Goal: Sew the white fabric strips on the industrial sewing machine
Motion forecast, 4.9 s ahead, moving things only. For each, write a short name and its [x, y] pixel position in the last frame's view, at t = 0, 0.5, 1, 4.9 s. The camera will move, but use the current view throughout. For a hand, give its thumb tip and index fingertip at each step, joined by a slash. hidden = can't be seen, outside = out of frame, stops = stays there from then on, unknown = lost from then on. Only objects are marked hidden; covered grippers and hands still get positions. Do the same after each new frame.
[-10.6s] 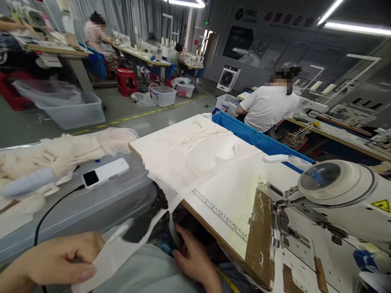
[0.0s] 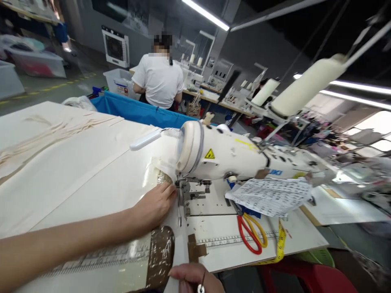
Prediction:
white curved fabric piece: [177, 236] [177, 225] [176, 228] [183, 238]
left hand: [171, 200]/[177, 194] [172, 187]/[174, 191] [173, 187]/[173, 192] [166, 207]/[178, 199]

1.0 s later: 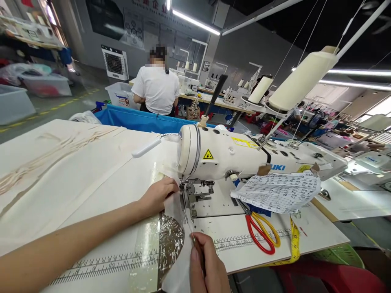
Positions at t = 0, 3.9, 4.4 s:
white curved fabric piece: [182, 232] [191, 242] [189, 247]
left hand: [176, 191]/[177, 196] [172, 212]/[182, 202] [169, 209]/[183, 199]

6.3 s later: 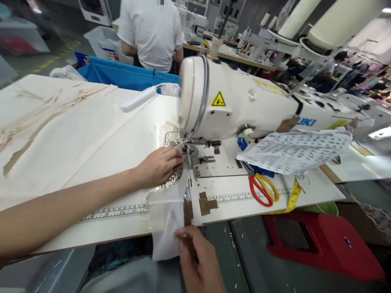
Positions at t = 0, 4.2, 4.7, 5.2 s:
wooden-handled awl: [189, 244] hidden hidden [198, 282]
narrow white elastic tape: [196, 208] [159, 282] [166, 270] [171, 261]
left hand: [174, 163]/[185, 162] outside unknown

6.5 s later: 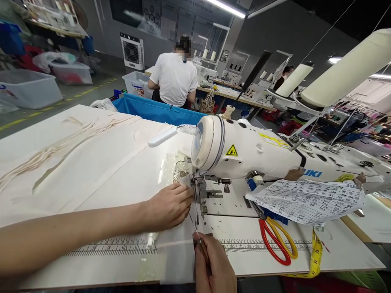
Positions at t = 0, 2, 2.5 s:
white curved fabric piece: [179, 244] [186, 217] [182, 209]
wooden-handled awl: [203, 249] hidden [201, 212]
left hand: [189, 209]/[195, 203] [187, 185]/[189, 188] [190, 183]/[191, 188]

